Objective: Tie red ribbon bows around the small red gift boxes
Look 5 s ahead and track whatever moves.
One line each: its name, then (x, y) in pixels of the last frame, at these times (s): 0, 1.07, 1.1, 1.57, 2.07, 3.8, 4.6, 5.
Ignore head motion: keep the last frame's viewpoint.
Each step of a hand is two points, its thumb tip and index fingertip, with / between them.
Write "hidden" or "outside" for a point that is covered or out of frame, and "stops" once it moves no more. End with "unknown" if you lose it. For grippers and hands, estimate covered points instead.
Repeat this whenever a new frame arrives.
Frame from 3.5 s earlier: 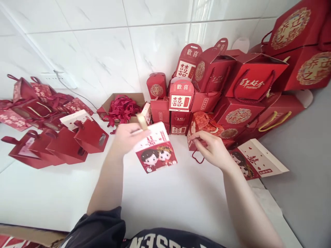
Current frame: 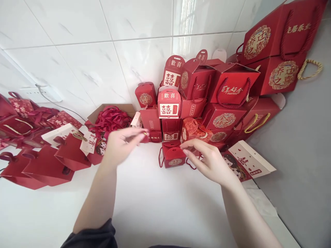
gold handle strap: hidden hidden hidden hidden hidden (125, 116) (113, 105) (191, 160)
left hand: (143, 136)/(146, 131) (162, 156)/(165, 152) (155, 149)/(159, 146) (123, 122)/(126, 119) unknown
right hand: (187, 153)/(182, 149) (179, 162)/(174, 162) (179, 162)/(175, 162) (186, 156)/(181, 154) (180, 156)/(176, 156) (183, 153)/(180, 153) (181, 155)/(178, 156) (174, 164)/(173, 154)

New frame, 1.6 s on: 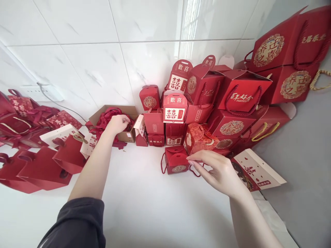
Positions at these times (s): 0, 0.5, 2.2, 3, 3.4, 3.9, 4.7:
gold handle strap: hidden hidden (127, 117) (117, 106) (203, 169) (204, 174) (182, 156)
right hand: (195, 164)/(190, 162) (188, 163)/(184, 163) (190, 160)/(187, 160) (189, 163)/(185, 163) (184, 173)/(183, 162) (192, 169)/(185, 164) (183, 158)/(184, 158)

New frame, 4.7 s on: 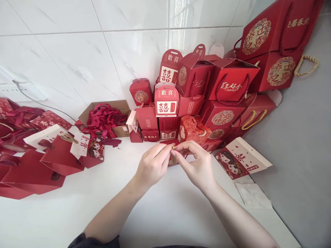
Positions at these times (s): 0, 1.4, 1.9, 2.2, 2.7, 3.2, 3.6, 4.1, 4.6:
red and white gift box with cartoon bride and groom: (134, 126) (134, 126) (134, 126) (134, 126) (134, 126) (133, 127) (124, 146) (155, 176) (153, 174)
gold handle strap: (174, 149) (174, 151) (174, 149) (178, 138) (201, 123) (207, 123) (204, 124) (165, 170) (149, 230)
small red gift box with round flap and cord handles: (174, 157) (174, 157) (174, 157) (174, 157) (170, 150) stops
left hand: (168, 153)/(176, 146) (168, 155)/(176, 150) (169, 156)/(174, 153) (172, 162)/(177, 159) (164, 152)/(165, 141) (133, 126)/(128, 124) (116, 141)/(105, 130) (149, 176)/(159, 170) (150, 178)/(151, 167)
right hand: (175, 151)/(176, 152) (180, 157)/(173, 155) (179, 154)/(175, 150) (180, 158)/(184, 154) (194, 147)/(201, 143) (196, 148)/(203, 145) (195, 151)/(202, 147) (180, 181)/(179, 182) (167, 197)/(170, 207)

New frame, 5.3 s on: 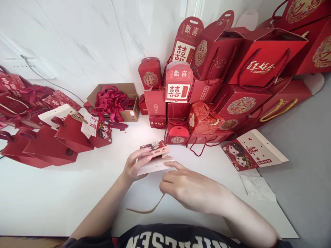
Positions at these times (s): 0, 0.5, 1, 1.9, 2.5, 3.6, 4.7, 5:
red and white gift box with cartoon bride and groom: (155, 158) (155, 165) (153, 168) (153, 167) (185, 174) (205, 198) (210, 180) (202, 183)
gold handle strap: (150, 210) (153, 201) (139, 169) (140, 158) (153, 229) (163, 147) (181, 162) (179, 157)
left hand: (152, 163)/(148, 158) (153, 161)/(147, 148) (154, 159)/(156, 156) (154, 160)/(157, 157) (174, 182)/(182, 185) (185, 179)/(183, 175) (177, 180)/(176, 173) (178, 175)/(175, 166)
right hand: (170, 186)/(171, 196) (165, 182)/(163, 190) (161, 162)/(159, 165) (160, 156)/(161, 154) (196, 184)/(186, 179) (193, 172)/(190, 174) (195, 157)/(185, 151) (190, 160)/(184, 161)

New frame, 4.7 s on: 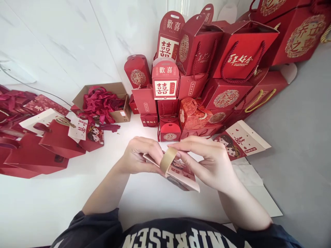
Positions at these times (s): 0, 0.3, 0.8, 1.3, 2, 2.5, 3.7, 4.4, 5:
red and white gift box with cartoon bride and groom: (177, 174) (172, 177) (170, 175) (171, 178) (172, 180) (171, 181) (164, 160) (170, 157) (170, 158)
gold handle strap: (168, 159) (166, 154) (167, 153) (167, 155) (162, 159) (163, 159) (171, 140) stops
left hand: (165, 177)/(163, 169) (167, 171)/(164, 163) (167, 169)/(163, 163) (168, 169)/(165, 163) (166, 169)/(163, 164) (165, 170)/(159, 159) (166, 149)/(165, 155) (171, 148)/(178, 144) (171, 148)/(177, 146)
right hand: (180, 153)/(170, 148) (176, 156)/(171, 158) (176, 159)/(175, 161) (177, 160)/(174, 162) (178, 159)/(171, 160) (173, 167)/(172, 164) (175, 146)/(179, 150) (173, 140)/(174, 142) (175, 146)/(178, 147)

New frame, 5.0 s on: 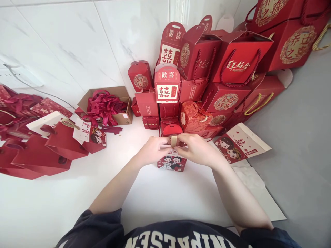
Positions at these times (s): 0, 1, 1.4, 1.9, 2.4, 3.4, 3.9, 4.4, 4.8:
left hand: (173, 149)/(178, 147) (170, 146)/(171, 146) (171, 146)/(170, 149) (172, 147)/(174, 147) (170, 147)/(174, 147) (170, 148)/(174, 146) (170, 147)/(173, 147) (171, 150)/(174, 148) (174, 150)/(176, 148)

